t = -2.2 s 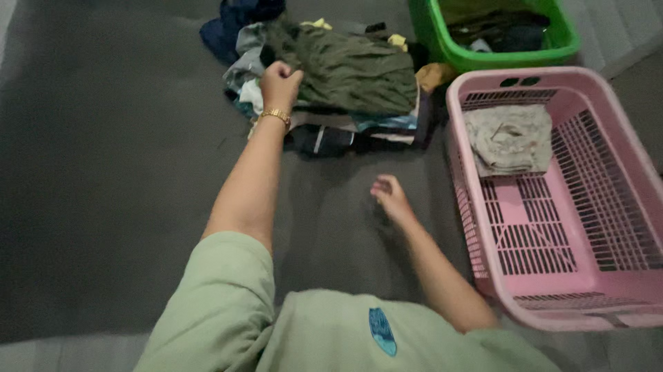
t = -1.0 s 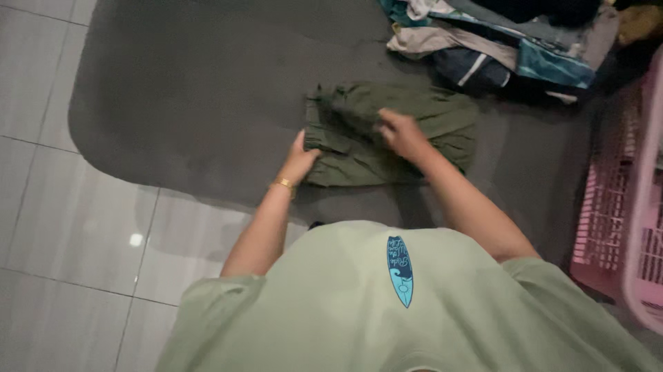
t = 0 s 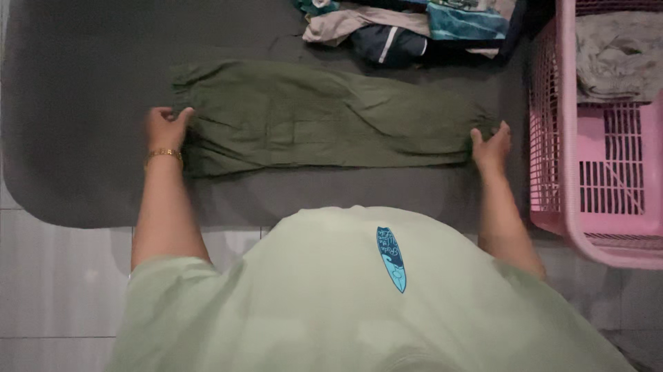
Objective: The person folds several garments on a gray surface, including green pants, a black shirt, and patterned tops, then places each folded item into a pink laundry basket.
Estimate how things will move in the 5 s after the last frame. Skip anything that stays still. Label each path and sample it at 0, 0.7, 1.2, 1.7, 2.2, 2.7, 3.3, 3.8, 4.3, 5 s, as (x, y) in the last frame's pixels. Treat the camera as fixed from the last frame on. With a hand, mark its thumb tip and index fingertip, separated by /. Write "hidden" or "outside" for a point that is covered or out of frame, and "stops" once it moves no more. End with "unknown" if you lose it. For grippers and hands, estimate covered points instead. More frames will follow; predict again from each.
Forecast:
olive green cargo pants: (326, 116) (322, 96) (316, 110) (286, 88) (293, 92) (290, 93) (293, 94) (299, 92) (294, 102) (286, 112)
left hand: (189, 113)/(169, 113) (93, 79)/(101, 84) outside (34, 10)/outside (146, 130)/(126, 129) (93, 97)/(73, 102) (141, 123)/(123, 119) (99, 99)/(106, 114) (152, 146)/(129, 142) (233, 160)/(214, 168)
right hand: (474, 132)/(505, 118) (563, 62)/(573, 57) unknown

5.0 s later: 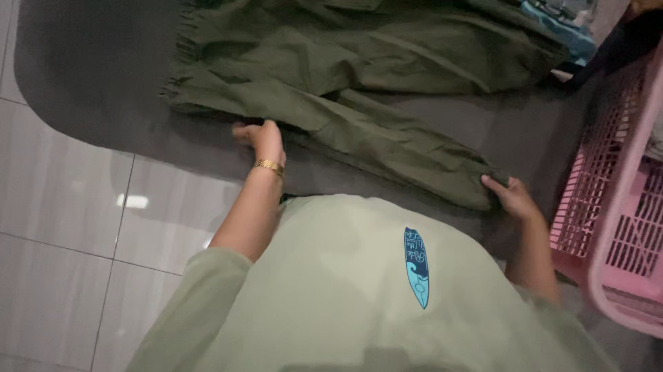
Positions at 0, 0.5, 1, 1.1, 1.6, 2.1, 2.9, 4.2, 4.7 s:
olive green cargo pants: (337, 77) (336, 77) (335, 95) (334, 95) (339, 91) (342, 91) (349, 83) (351, 75) (351, 75)
left hand: (268, 115)/(245, 118) (294, 123)/(278, 101) (264, 168)/(246, 144) (265, 155)/(241, 138) (279, 129)/(263, 123) (265, 133)/(257, 145) (319, 48)/(322, 35) (374, 160)/(378, 123) (310, 113)/(314, 99)
right hand: (486, 177)/(495, 181) (498, 163)/(503, 165) (501, 179)/(500, 190) (504, 178)/(500, 188) (500, 174)/(493, 174) (524, 168)/(511, 168) (511, 169)/(520, 159) (385, 145)/(387, 114) (462, 148)/(483, 126)

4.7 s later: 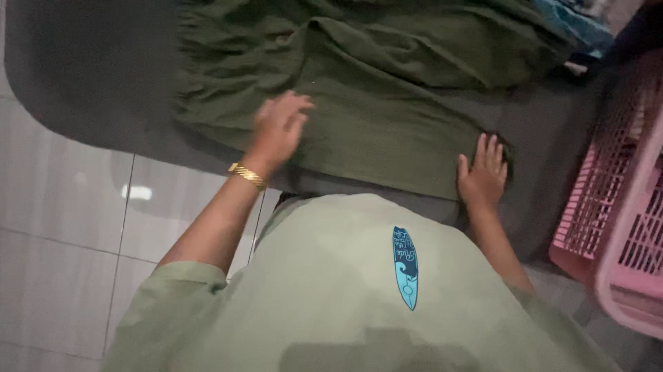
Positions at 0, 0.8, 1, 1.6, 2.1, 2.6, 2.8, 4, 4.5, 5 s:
olive green cargo pants: (342, 85) (342, 85) (342, 85) (356, 91) (340, 59) (338, 144) (333, 138) (325, 130) (335, 149) (344, 140)
left hand: (302, 124)/(305, 110) (181, 9)/(166, 3) (190, 16)/(171, 9) outside/(189, 4) outside (149, 113)/(161, 113) (167, 96)/(162, 104) (281, 138)/(249, 90) (324, 160)/(313, 119) (326, 79)/(344, 67)
right hand: (458, 158)/(480, 135) (335, 165)/(327, 136) (336, 163)/(329, 134) (550, 66)/(570, 32) outside (512, 216)/(507, 207) (518, 152)/(518, 152) (336, 55)/(344, 53) (344, 159)/(341, 129) (493, 154)/(504, 156)

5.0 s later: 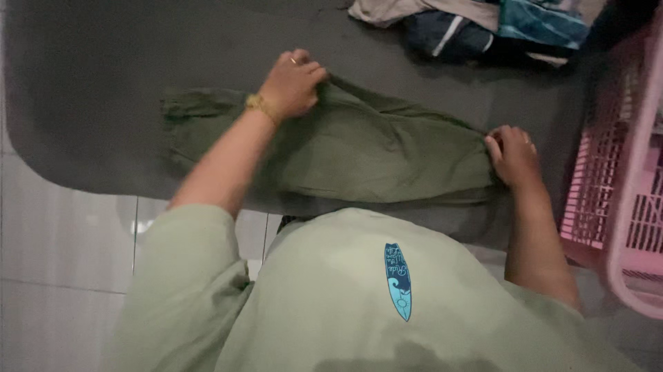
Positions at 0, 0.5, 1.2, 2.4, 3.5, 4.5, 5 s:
olive green cargo pants: (337, 145) (340, 130) (346, 131) (343, 134) (350, 98) stops
left hand: (310, 88)/(326, 74) (303, 48)/(305, 43) (318, 87)/(319, 61) (282, 88)/(268, 67) (301, 100)/(290, 64) (350, 149)/(351, 104) (350, 146)/(347, 111)
right hand: (488, 139)/(499, 139) (509, 151)/(523, 160) (504, 164)/(526, 151) (485, 150)/(492, 135) (376, 125)/(380, 94) (388, 98)/(384, 69) (325, 80)/(321, 48)

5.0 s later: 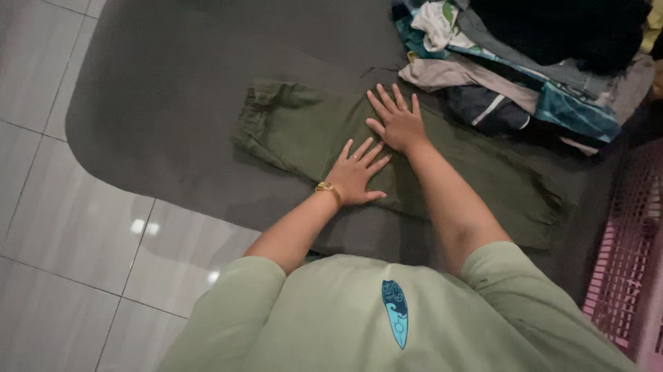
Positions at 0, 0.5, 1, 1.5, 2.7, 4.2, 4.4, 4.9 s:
olive green cargo pants: (396, 157) (396, 157) (404, 156) (428, 163) (338, 139) (341, 124) (329, 129) (317, 124)
left hand: (385, 192)/(387, 157) (308, 110)/(301, 76) (370, 144)/(377, 112) (422, 164)/(426, 122) (354, 150)/(352, 134) (349, 181)/(349, 166) (338, 205)/(338, 199) (332, 159)/(302, 123)
right hand: (368, 124)/(370, 95) (469, 169)/(483, 142) (550, 211)/(591, 211) (603, 235)/(597, 211) (351, 164)/(339, 153) (289, 142)/(317, 108) (322, 141)/(321, 111) (320, 156)/(320, 123)

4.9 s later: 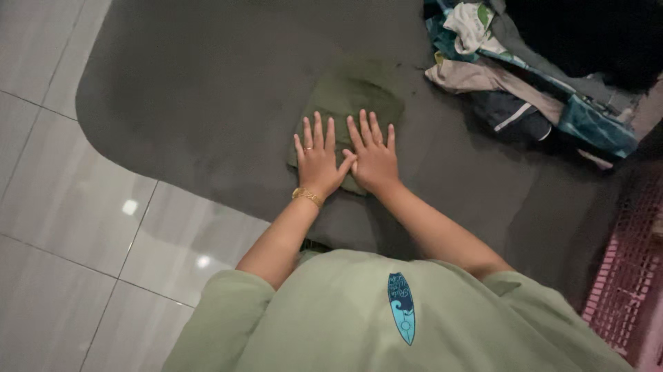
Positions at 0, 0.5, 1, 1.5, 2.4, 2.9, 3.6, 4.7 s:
olive green cargo pants: (347, 119) (347, 119) (347, 119) (352, 126) (484, 199) (462, 200) outside outside
left hand: (357, 154)/(331, 115) (365, 174)/(331, 121) (362, 175)/(341, 122) (325, 177)/(304, 170) (444, 221)/(457, 226) (437, 192)/(436, 165) outside (580, 352)/(622, 331)
right hand: (345, 150)/(349, 117) (335, 117)/(333, 88) (366, 72)/(370, 44) (384, 153)/(386, 144) (553, 216)/(499, 192) (467, 221)/(483, 213) outside (601, 358)/outside

